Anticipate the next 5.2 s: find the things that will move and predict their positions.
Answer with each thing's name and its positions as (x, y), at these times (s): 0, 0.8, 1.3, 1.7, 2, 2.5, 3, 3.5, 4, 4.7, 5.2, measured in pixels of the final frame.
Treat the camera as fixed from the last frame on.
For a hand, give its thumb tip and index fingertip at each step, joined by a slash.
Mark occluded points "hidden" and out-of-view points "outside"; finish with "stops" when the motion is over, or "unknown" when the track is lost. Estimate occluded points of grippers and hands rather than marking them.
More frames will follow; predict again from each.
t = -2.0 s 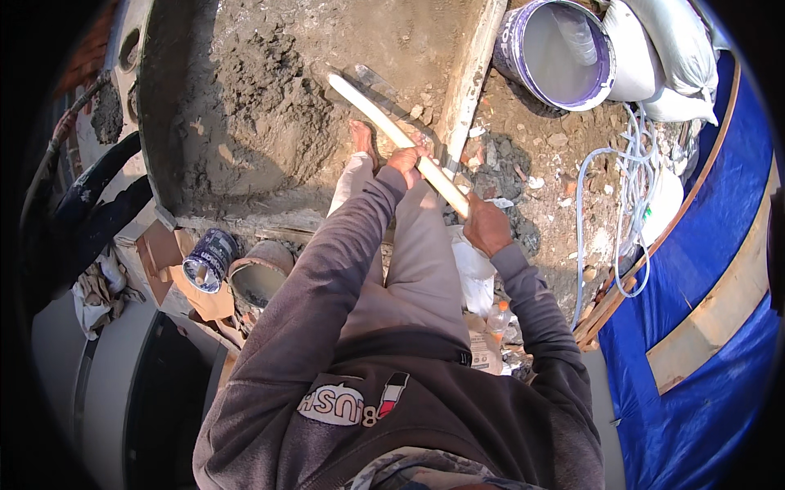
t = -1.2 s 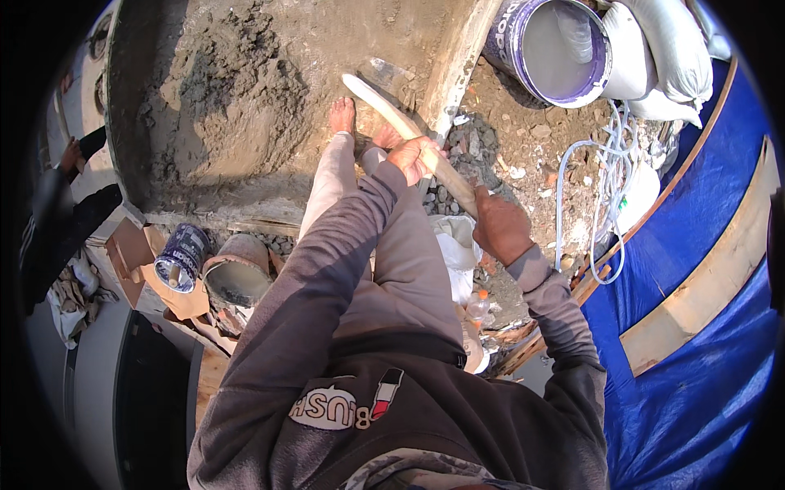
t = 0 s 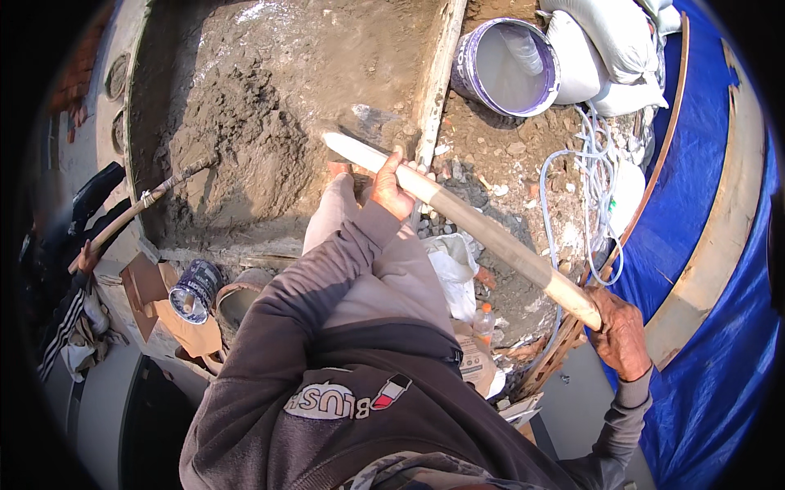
hoe with pale wooden handle: (411, 181) (376, 123) (392, 141) (398, 158) (390, 161) (371, 160) (379, 165) (417, 208) (375, 168) (385, 186) (381, 185)
left hand: (398, 148)/(405, 161) (407, 154)/(403, 158) (411, 178)/(406, 178) (413, 199)/(407, 198) (407, 205)/(401, 204) (389, 183)/(381, 183) (359, 114)/(358, 121) (451, 216)/(448, 211) (397, 190)/(394, 192) (404, 225)/(399, 226) (399, 212)/(396, 213)
right hand: (602, 326)/(593, 298) (415, 257)/(421, 244) (394, 243)/(402, 235) (387, 265)/(393, 257) (382, 269)/(392, 259) (357, 252)/(373, 244) (493, 327)/(496, 300) (508, 376)/(515, 367) (413, 279)/(417, 266) (397, 292)/(404, 283) (391, 279)/(399, 268)

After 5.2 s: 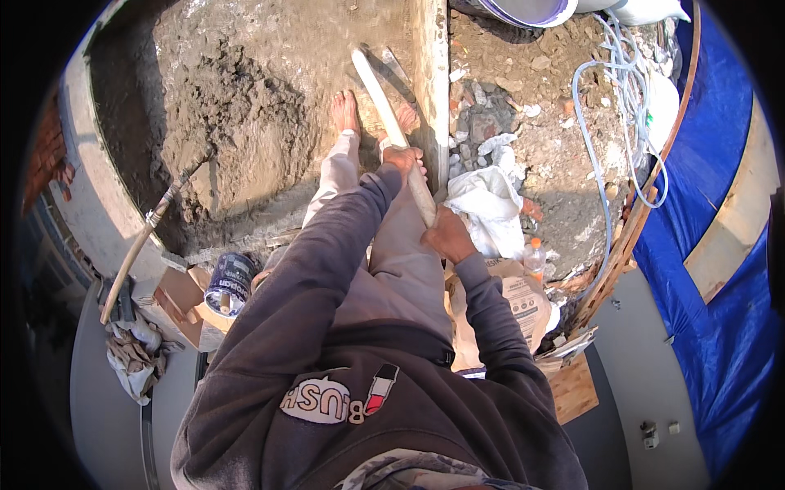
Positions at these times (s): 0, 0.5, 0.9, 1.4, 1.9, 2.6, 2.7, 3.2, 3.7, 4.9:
hoe with pale wooden handle: (392, 129) (392, 120) (392, 119) (394, 121) (386, 131) (391, 128) (392, 125) (508, 184) (396, 106) (512, 124)
left hand: (421, 153)/(416, 154) (425, 142)/(420, 144) (423, 140)/(419, 143) (422, 142)/(417, 144) (416, 148)/(412, 149) (402, 112)/(400, 114) (379, 86)/(379, 90) (548, 201)/(541, 191) (414, 111)/(413, 109) (268, 230)/(270, 226)
right hand: (427, 233)/(434, 218) (427, 229)/(437, 213) (429, 227)/(438, 211) (425, 228)/(436, 210) (438, 227)/(444, 213) (480, 265)/(485, 227) (510, 298)/(509, 251) (582, 346)/(591, 338) (469, 239)/(480, 215) (537, 154)/(539, 145)

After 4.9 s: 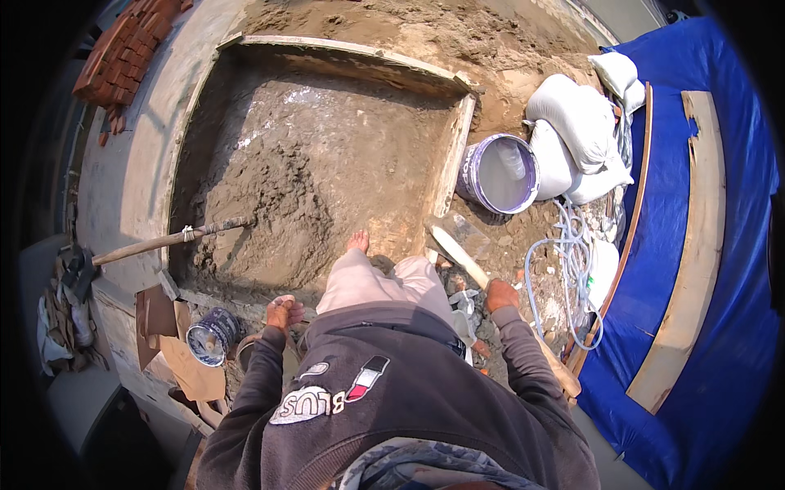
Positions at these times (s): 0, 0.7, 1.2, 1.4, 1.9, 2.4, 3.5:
hoe with pale wooden handle: (478, 274) (471, 261) (479, 257) (469, 242) hidden hidden (445, 107)
left hand: (290, 300)/(291, 298) (304, 316)/(304, 314) (319, 323)/(320, 319) (335, 325)/(336, 322) (375, 320)/(374, 317) (363, 332)/(363, 328) (361, 333)/(364, 330)
right hand: (492, 294)/(494, 289) (491, 284)/(493, 278) (500, 280)/(503, 273) (505, 271)/(507, 266) (510, 253)/(510, 247) (505, 258)/(504, 253) (464, 122)/(466, 122)

